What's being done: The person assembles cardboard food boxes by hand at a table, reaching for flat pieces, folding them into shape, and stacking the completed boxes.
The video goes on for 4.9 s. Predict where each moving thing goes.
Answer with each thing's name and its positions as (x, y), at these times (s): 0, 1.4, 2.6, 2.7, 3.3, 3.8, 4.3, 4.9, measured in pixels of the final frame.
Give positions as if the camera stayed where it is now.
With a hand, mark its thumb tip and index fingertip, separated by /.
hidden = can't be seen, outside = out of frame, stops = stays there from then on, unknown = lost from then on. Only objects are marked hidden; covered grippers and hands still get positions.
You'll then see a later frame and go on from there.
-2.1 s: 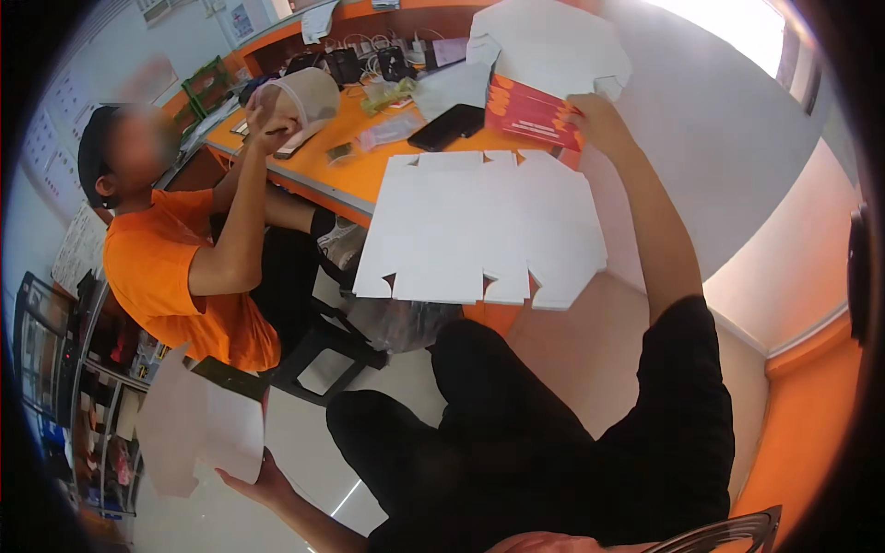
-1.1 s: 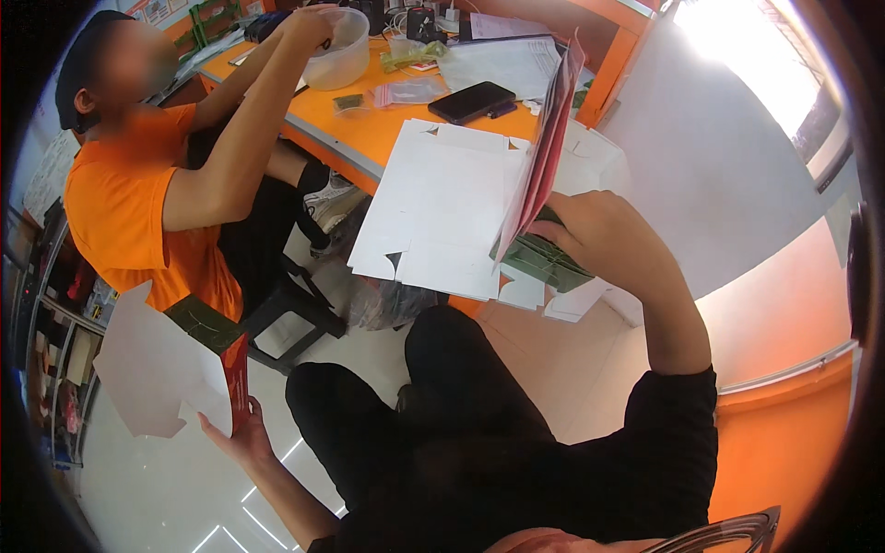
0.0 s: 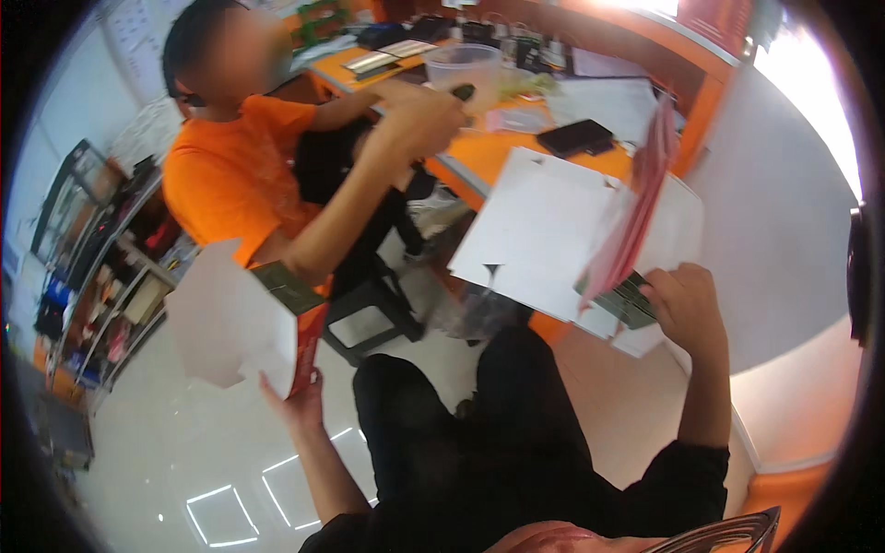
stack of nested red food boxes: (636, 263) (578, 250) (587, 261) (588, 261) (592, 259) (597, 252) stops
single folded red food box: (256, 321) (607, 130) (598, 188) (599, 187) (602, 187) stops
left hand: (258, 373)/(276, 353) (508, 143)/(520, 139) (524, 239)/(503, 201) (528, 237)/(508, 203) (542, 230)/(541, 201) (559, 227)/(543, 208) (544, 206)/(533, 191) (554, 212)/(539, 194)
right hand: (638, 288)/(652, 291) (639, 263)/(645, 230) (666, 246)/(672, 237) (666, 245)/(674, 233) (668, 234)/(679, 202) (672, 250)/(689, 212) (670, 243)/(684, 233) (674, 240)/(681, 241)

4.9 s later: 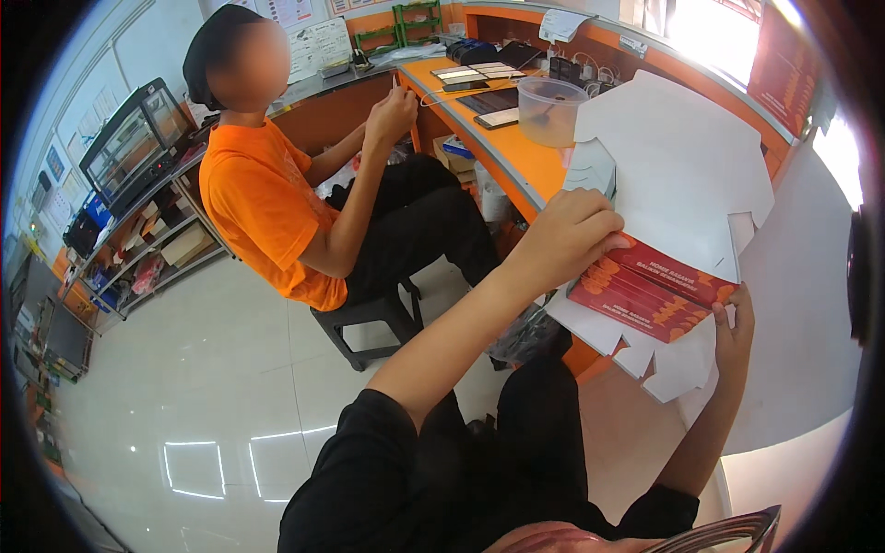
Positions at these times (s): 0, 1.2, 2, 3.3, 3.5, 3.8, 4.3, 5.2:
stack of nested red food boxes: (647, 293) (666, 289) (679, 268) (624, 250) (625, 253) (628, 253) (735, 194) (703, 186)
single folded red food box: (669, 235) (674, 235) (670, 209) (648, 226) (647, 223) (646, 224) (752, 170) (716, 166)
left hand: (622, 251)/(614, 232) (607, 202)/(607, 166) (672, 276)/(658, 255) (599, 189)/(582, 194) (598, 183)/(580, 193) (571, 217)/(564, 195) (456, 325)/(447, 266) (454, 367)/(471, 336)
right hand: (717, 302)/(723, 305) (710, 310)/(722, 277) (702, 284)/(699, 268) (692, 285)/(689, 310) (706, 270)/(695, 294) (669, 317)/(685, 289) (757, 249)/(773, 258) (609, 370)/(602, 296)

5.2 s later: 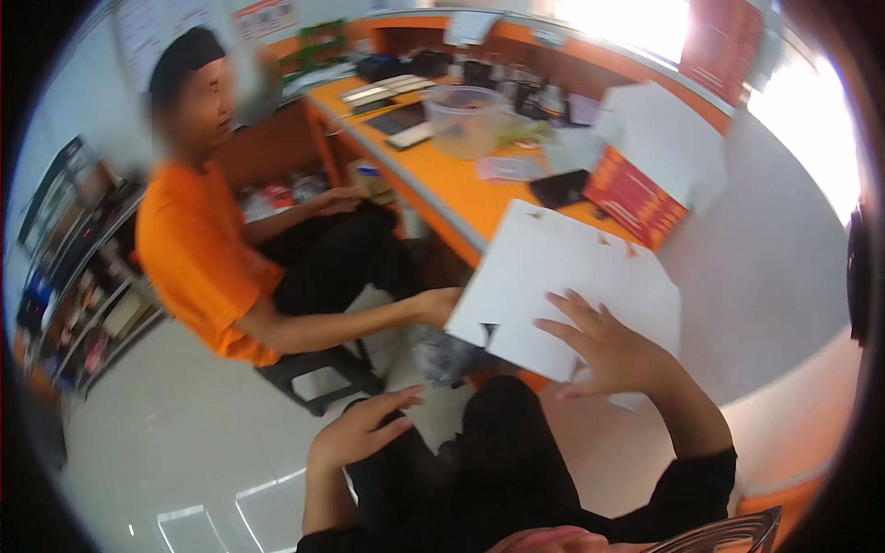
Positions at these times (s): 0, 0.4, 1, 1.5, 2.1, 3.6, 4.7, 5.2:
stack of nested red food boxes: (644, 182) (644, 182) (643, 180) (635, 187) (624, 186) (636, 196) stops
single folded red food box: (658, 159) (658, 159) (659, 155) (645, 162) (635, 152) (644, 168) stops
flat printed cardboard box blank: (567, 290) (567, 290) (567, 290) (567, 290) (567, 290) (567, 290) (551, 305) (544, 309)
left hand: (404, 422)/(413, 386) (406, 436)/(415, 401) (413, 444)/(421, 408) (402, 440)/(406, 404) (390, 437)/(392, 403) (408, 464)/(414, 430) (466, 292)/(446, 266) (480, 264)/(471, 237)
right hand: (567, 391)/(545, 319) (565, 385)/(540, 315) (607, 161)/(620, 162) (613, 173)/(616, 168) (603, 136)/(610, 149) (542, 374)/(535, 325) (619, 293)/(622, 264) (616, 297)/(621, 266)

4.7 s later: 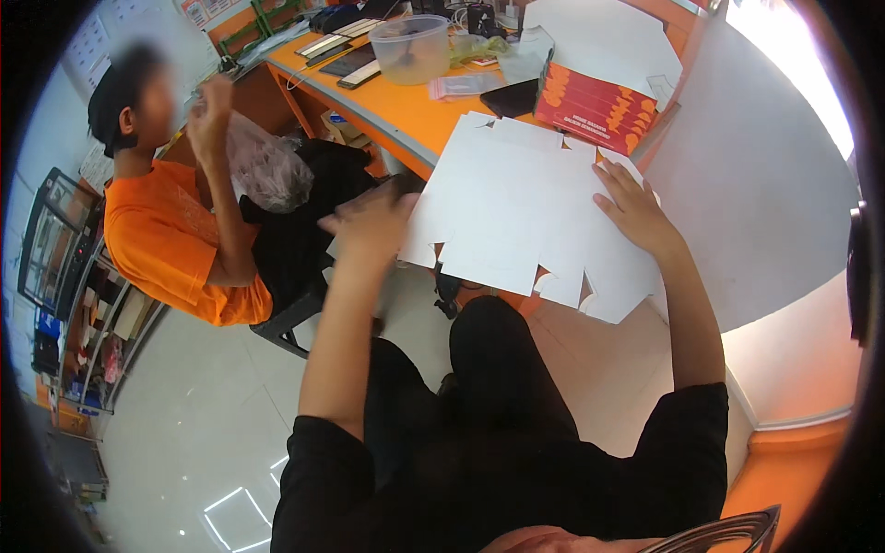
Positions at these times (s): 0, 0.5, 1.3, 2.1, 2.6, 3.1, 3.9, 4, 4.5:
flat printed cardboard box blank: (519, 214) (512, 219) (522, 213) (541, 218) (529, 206) stops
left hand: (428, 210)/(406, 188) (439, 180)/(429, 156) (464, 154)/(461, 122) (549, 213)/(549, 172) (375, 216)/(374, 192) (271, 339)/(280, 307) (458, 278)/(485, 242) (457, 277)/(484, 241) (470, 278)/(495, 241)
right hand: (595, 199)/(597, 169) (591, 203)/(595, 172) (594, 206)/(599, 176) (595, 207)/(597, 175) (712, 235)/(711, 227) (680, 230)/(675, 193) (621, 196)/(630, 166) (616, 231)/(611, 196) (668, 212)/(672, 182)

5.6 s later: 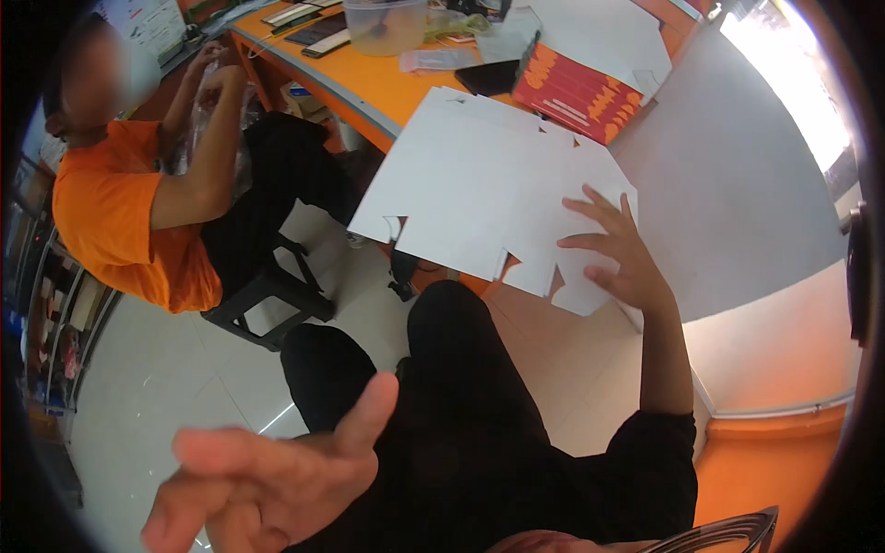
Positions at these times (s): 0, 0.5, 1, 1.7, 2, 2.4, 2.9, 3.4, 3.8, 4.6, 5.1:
flat printed cardboard box blank: (495, 194) (495, 194) (495, 194) (508, 187) (509, 188) (518, 186) (525, 103) (572, 89) (601, 37) (540, 87) (533, 83)
left hand: outside (495, 313)/(513, 262) (497, 278)/(510, 227) (469, 260)/(474, 237) (469, 251)/(472, 234) (494, 191)/(488, 177) (434, 102)/(378, 42) (449, 78)/(418, 32) (455, 57)/(423, 11) (419, 129)/(399, 83) (410, 142)/(408, 115)
right hand: (583, 272)/(570, 253) (547, 301)/(541, 235) (590, 320)/(586, 267) (589, 316)/(578, 265) (585, 312)/(573, 261) (578, 262)/(563, 208) (686, 160)/(650, 120) (727, 144)/(751, 114) (764, 151)/(776, 129) (668, 176)/(682, 145) (656, 181)/(670, 152)

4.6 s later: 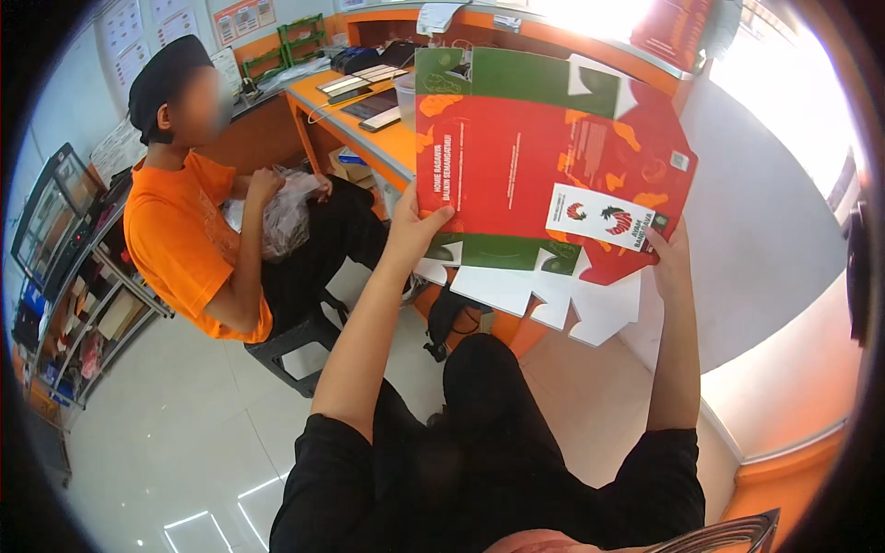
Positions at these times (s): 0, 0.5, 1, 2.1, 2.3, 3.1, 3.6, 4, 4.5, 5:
flat printed cardboard box blank: (546, 163) (543, 161) (533, 190) (538, 139) (514, 161) (497, 297) (513, 271) (506, 249) (513, 245) (521, 255)
left hand: (456, 202)/(440, 165) (449, 212)/(447, 190) (441, 234)/(438, 218) (423, 163)/(386, 125) (414, 191)/(386, 159) (440, 348)/(456, 339) (469, 330)/(481, 320) (484, 309)/(490, 298) (471, 323)/(497, 283) (486, 261)/(503, 250)
right hand: (653, 221)/(664, 193) (645, 228)/(657, 202) (648, 224)/(652, 195) (692, 176)/(698, 156) (667, 189)/(676, 167) (656, 283)/(659, 257) (539, 352)/(531, 331) (537, 318)/(524, 287) (533, 321)/(525, 292) (567, 277)/(558, 269)

